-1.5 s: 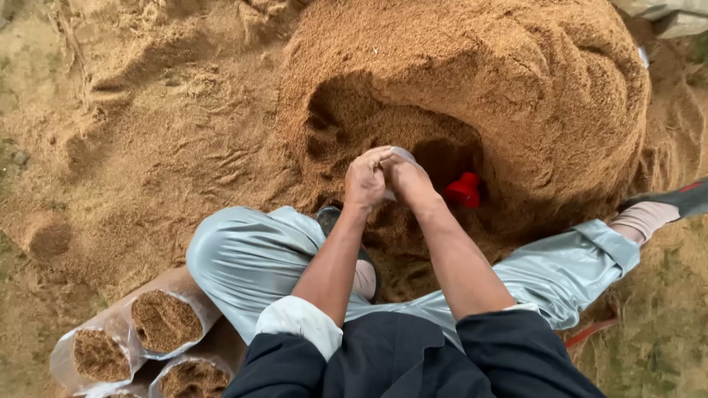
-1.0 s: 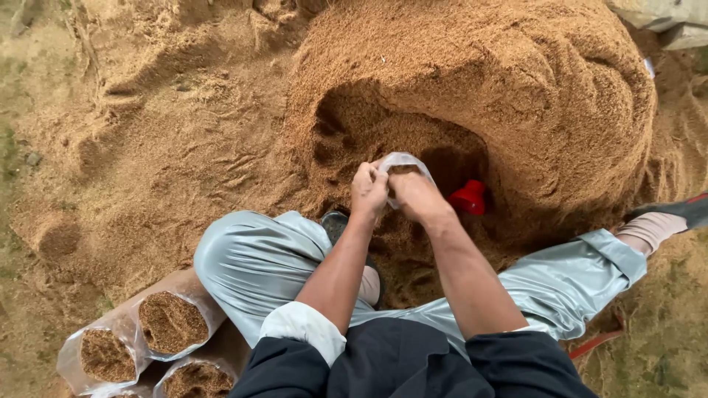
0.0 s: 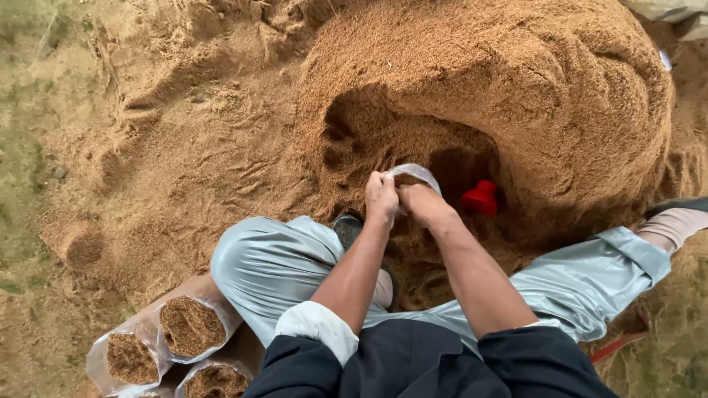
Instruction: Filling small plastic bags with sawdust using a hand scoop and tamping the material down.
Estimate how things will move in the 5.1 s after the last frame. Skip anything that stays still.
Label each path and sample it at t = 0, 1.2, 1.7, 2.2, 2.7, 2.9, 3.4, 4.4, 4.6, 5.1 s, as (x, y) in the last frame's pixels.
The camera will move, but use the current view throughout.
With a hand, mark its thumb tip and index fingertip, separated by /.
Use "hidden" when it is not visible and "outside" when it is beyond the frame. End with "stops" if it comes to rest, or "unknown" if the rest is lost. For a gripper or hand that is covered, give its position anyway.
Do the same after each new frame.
red plastic scoop: (480, 198) (480, 198) (480, 198) (480, 198) (480, 198) (480, 198) (480, 198) (477, 197) (476, 207) (539, 270)
left hand: (388, 175)/(391, 181) (393, 189)/(383, 194) (394, 184)/(390, 188) (389, 185)/(384, 190) (386, 188)/(380, 194) (388, 194)/(384, 201) (385, 183)/(383, 187) (394, 187)/(391, 185) stops
right hand: (407, 205)/(406, 210) (402, 199)/(399, 190) (406, 197)/(402, 193) (414, 195)/(411, 192) (398, 191)/(396, 193) (404, 213)/(407, 191) (404, 208)/(399, 205) (482, 208)/(484, 188) (487, 223)/(493, 194) (525, 270)/(536, 282)

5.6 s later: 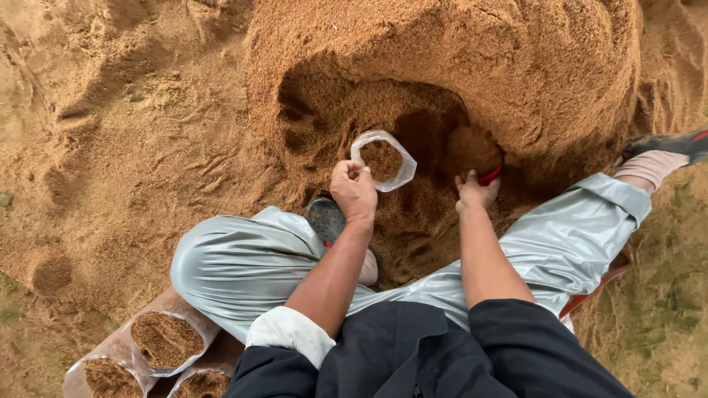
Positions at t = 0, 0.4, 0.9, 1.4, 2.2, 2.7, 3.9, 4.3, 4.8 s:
red plastic scoop: (487, 172) (464, 153) (398, 153) (439, 149) (442, 188) stops
left hand: (365, 171)/(362, 167) (367, 167)/(363, 145) (364, 167)/(361, 135) (365, 169)/(351, 167) (354, 158)/(350, 165) (353, 164)/(345, 170) (350, 165)/(347, 169) (352, 170)/(344, 175) (348, 159)/(347, 160)
right hand: (476, 172)/(502, 178) (456, 159)/(471, 148) (397, 168)/(409, 141) (433, 157)/(461, 139) (373, 168)/(363, 165) (372, 162)/(364, 150) (371, 186)/(367, 178) (362, 169)/(359, 168) (364, 180)/(364, 175)

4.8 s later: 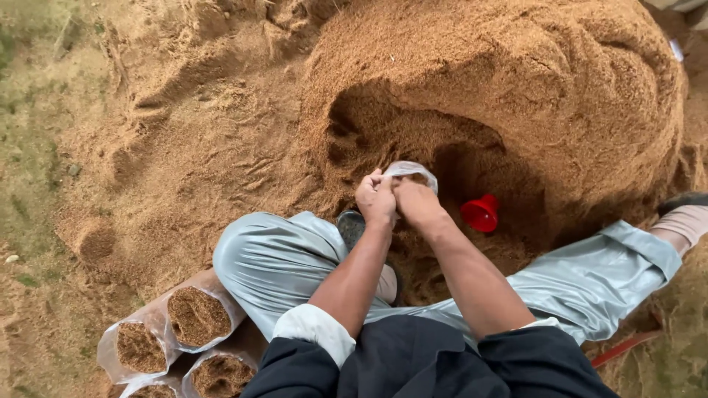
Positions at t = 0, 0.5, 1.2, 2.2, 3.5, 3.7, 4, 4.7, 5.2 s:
red plastic scoop: (480, 213) (480, 213) (480, 213) hidden (546, 228) (524, 203) (508, 190) (439, 172) (486, 178)
left hand: (387, 174)/(385, 176) (389, 171)/(385, 174) (385, 174)/(379, 173) (387, 171)/(387, 168) (395, 173)/(391, 183) (399, 173)/(398, 181) (409, 171)/(404, 170) (397, 167)/(395, 169) (398, 179)/(387, 169)
right hand: (398, 197)/(398, 193) (404, 197)/(402, 172) (401, 203)/(402, 176) (452, 189)/(456, 171) (530, 226)/(554, 231) (511, 202)/(535, 213) (499, 196)/(511, 191) (434, 189)/(447, 167) (478, 188)/(509, 178)

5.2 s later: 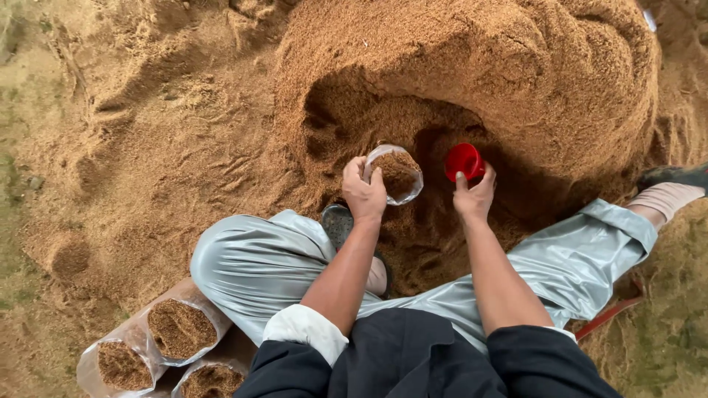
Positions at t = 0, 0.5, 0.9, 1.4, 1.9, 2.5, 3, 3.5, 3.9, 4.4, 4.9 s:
red plastic scoop: (465, 164) (487, 194) stops
left hand: (377, 170)/(366, 161) (369, 168)/(361, 157) (366, 167)/(363, 157) (373, 166)/(372, 156) (371, 167)/(369, 173) (372, 177)/(362, 184) (361, 173)/(360, 179) (362, 175)/(358, 180) (370, 173)/(368, 177) (367, 176)/(364, 181) (365, 176)/(366, 175)
right hand: (458, 173)/(488, 161) (410, 148)/(415, 140) (421, 169)/(420, 152) (391, 188)/(385, 169) (397, 192)/(393, 184) (394, 184)/(391, 179) (379, 202)/(372, 186) (400, 196)/(400, 200) (387, 194)/(376, 179) (393, 197)/(392, 197) (383, 193)/(375, 185)

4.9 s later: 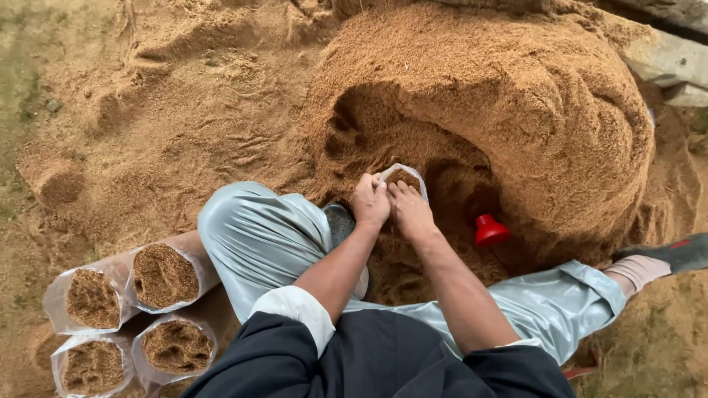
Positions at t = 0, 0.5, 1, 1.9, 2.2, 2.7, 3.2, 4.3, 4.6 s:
red plastic scoop: (490, 230) (490, 230) (490, 230) (490, 230) (490, 230) (490, 230) (492, 225) (473, 223) (465, 202)
left hand: (382, 181)/(382, 181) (383, 181)/(380, 183) (383, 188)/(372, 188) (381, 184)/(376, 184) (377, 186)/(376, 186) (375, 182)/(375, 183) (374, 179)/(375, 177) (386, 186)/(369, 185) (388, 198)/(383, 192)
right hand: (394, 202)/(388, 193) (402, 202)/(402, 186) (401, 200)/(397, 193) (396, 203)/(391, 194) (397, 213)/(397, 209) (390, 223)/(385, 198) (502, 240)/(517, 217) (471, 220)/(486, 224) (465, 196)/(482, 204)

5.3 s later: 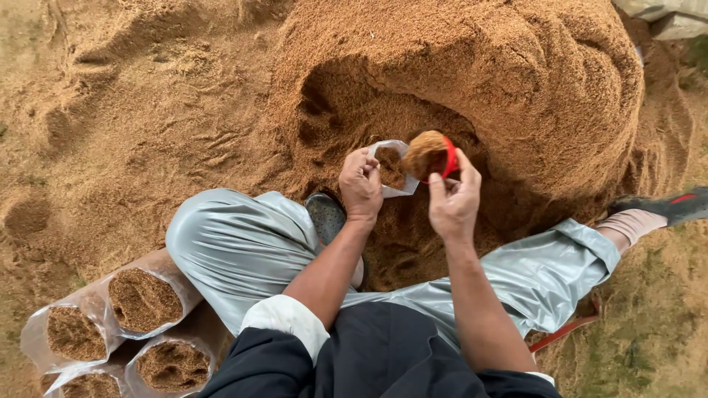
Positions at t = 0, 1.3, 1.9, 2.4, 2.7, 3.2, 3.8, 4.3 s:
red plastic scoop: (438, 157) (453, 204) stops
left hand: (377, 165)/(376, 165) (362, 155)/(364, 141) (369, 153)/(369, 139) (366, 161)/(358, 155) (361, 160)/(359, 165) (365, 165)/(362, 168) (367, 162)/(366, 162) (371, 171)/(355, 176)
right hand: (435, 174)/(458, 151) (374, 205)/(370, 165) (382, 185)/(383, 171) (384, 182)/(378, 169) (400, 188)/(397, 190) (384, 212)/(378, 173) (381, 194)/(372, 179) (392, 193)/(390, 185)

